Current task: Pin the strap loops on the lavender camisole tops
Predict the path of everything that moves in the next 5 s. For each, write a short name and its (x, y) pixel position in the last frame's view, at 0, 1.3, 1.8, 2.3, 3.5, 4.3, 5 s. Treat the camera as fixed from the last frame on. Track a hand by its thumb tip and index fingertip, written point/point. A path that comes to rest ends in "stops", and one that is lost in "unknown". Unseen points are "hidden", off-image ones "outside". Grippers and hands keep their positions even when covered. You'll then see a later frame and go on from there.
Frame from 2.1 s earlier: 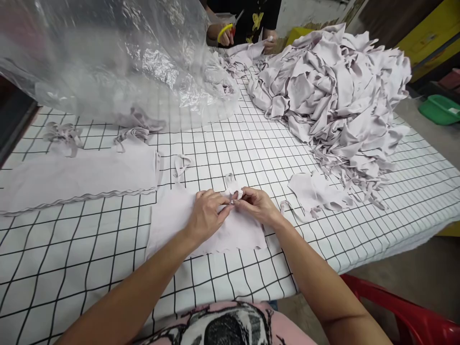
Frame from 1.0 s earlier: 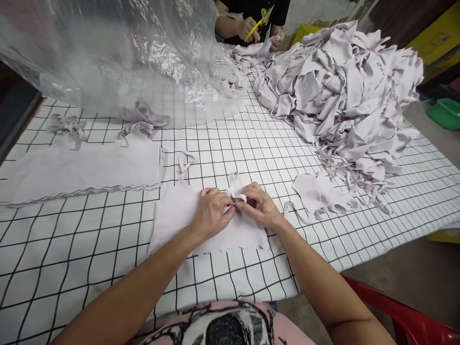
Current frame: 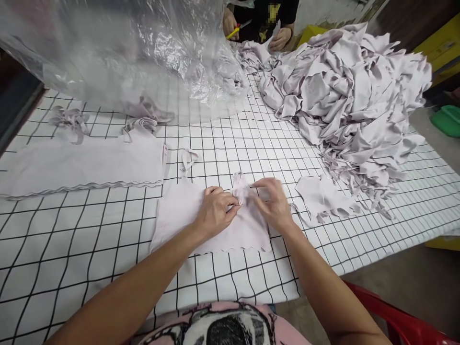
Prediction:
left hand: (238, 205)/(238, 210) (238, 206)/(238, 208) (238, 206)/(239, 209) (241, 207)/(239, 207) (244, 207)/(244, 193) (192, 205)/(197, 189) (187, 203)/(194, 186)
right hand: (252, 195)/(252, 188) (244, 205)/(242, 207) (251, 201)/(244, 210) (256, 176)/(250, 180) (248, 174)/(249, 176) (170, 171)/(173, 172) (180, 186)/(194, 194)

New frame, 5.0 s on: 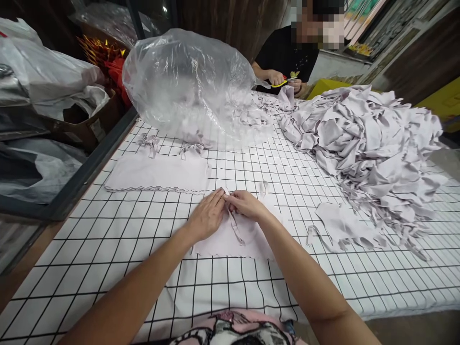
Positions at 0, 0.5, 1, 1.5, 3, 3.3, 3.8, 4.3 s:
left hand: (223, 210)/(229, 197) (223, 209)/(229, 192) (227, 215)/(228, 209) (231, 215)/(228, 217) stops
right hand: (223, 195)/(230, 204) (254, 242)/(248, 250) (240, 194)/(239, 198) (238, 204)/(240, 208) (234, 212)/(233, 214) (236, 213)/(235, 215) (240, 210)/(237, 218) (236, 205)/(237, 212)

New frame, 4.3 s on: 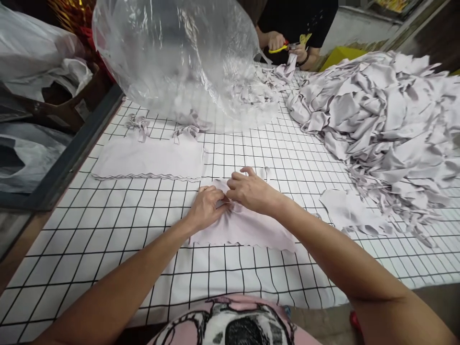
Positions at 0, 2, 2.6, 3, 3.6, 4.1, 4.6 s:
lavender camisole top: (241, 218) (136, 86) (155, 161) (161, 160) (155, 158) (162, 162) (161, 161)
left hand: (230, 203)/(227, 206) (54, 70)/(49, 65) (105, 164)/(99, 161) (109, 171)/(104, 177) (122, 130)/(130, 123) (132, 128)/(136, 129) (128, 122)/(127, 121)
right hand: (234, 194)/(234, 201) (189, 83)/(194, 76) (190, 164)/(199, 160) (193, 168)/(204, 161) (146, 157)/(145, 145) (138, 157)/(139, 140) (134, 157)/(137, 142)

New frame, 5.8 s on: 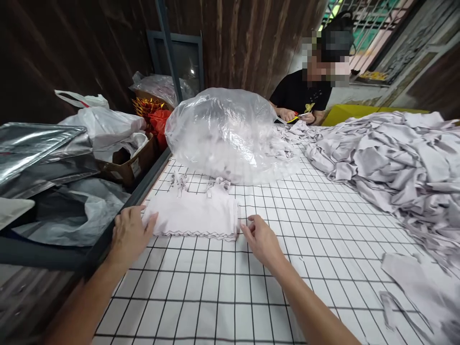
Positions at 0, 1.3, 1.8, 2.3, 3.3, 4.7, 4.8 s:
lavender camisole top: (191, 213) (192, 212) (194, 210) (206, 214) (316, 291) (336, 290) (325, 284)
stack of lavender camisole tops: (191, 228) (193, 223) (194, 221) (205, 224) (315, 301) stops
left hand: (157, 214)/(150, 207) (158, 219)/(143, 222) (164, 219)/(151, 211) (173, 225)/(167, 221) (339, 302)/(338, 278) (353, 311)/(347, 276) (352, 310)/(348, 276)
right hand: (244, 223)/(247, 219) (230, 217)/(241, 216) (224, 222)/(234, 213) (238, 215)/(238, 212) (312, 245)/(317, 244) (312, 206)/(308, 202) (306, 208)/(304, 205)

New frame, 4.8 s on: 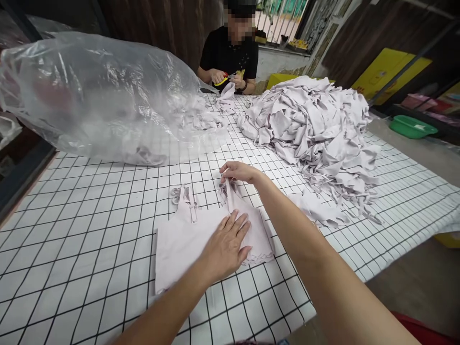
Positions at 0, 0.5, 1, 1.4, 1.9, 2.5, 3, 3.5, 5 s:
lavender camisole top: (211, 240) (205, 251) stops
lavender camisole top: (318, 209) (318, 209) (270, 208) (204, 222) (215, 219) (205, 254) (212, 260) (222, 230) (208, 229)
left hand: (251, 247)/(252, 223) (248, 245)/(252, 223) (276, 235)/(266, 207) (179, 224)/(173, 211) (209, 210)/(205, 206) (139, 280)/(145, 263) (194, 265)/(199, 254) (187, 210)/(188, 206) (163, 210)/(153, 216)
right hand: (223, 177)/(223, 175) (264, 186)/(267, 179) (313, 187)/(306, 196) (245, 206)/(250, 209) (229, 198)/(233, 205) (258, 261)/(252, 257) (234, 254)/(235, 253) (232, 198)/(240, 204) (239, 199)/(247, 194)

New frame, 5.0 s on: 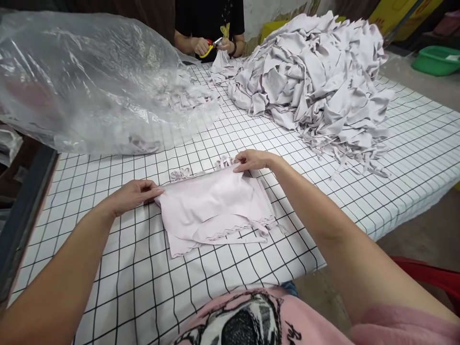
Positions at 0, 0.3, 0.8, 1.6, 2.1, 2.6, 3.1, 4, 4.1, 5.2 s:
lavender camisole top: (212, 204) (213, 202) (198, 177) (201, 182) (213, 215) (212, 211) (212, 211) (209, 212) stops
left hand: (165, 192)/(158, 198) (164, 193)/(157, 196) (130, 161)/(128, 155) (155, 201)/(161, 196) (169, 265)/(177, 257) (247, 195)/(246, 182) (247, 194)/(244, 178) stops
right hand: (236, 173)/(244, 166) (236, 170)/(240, 164) (238, 129)/(244, 126) (247, 175)/(245, 175) (270, 223)/(264, 221) (229, 172)/(234, 172) (227, 167)/(231, 161) (261, 196)/(250, 192) (265, 199)/(255, 194) (272, 206)/(272, 208)

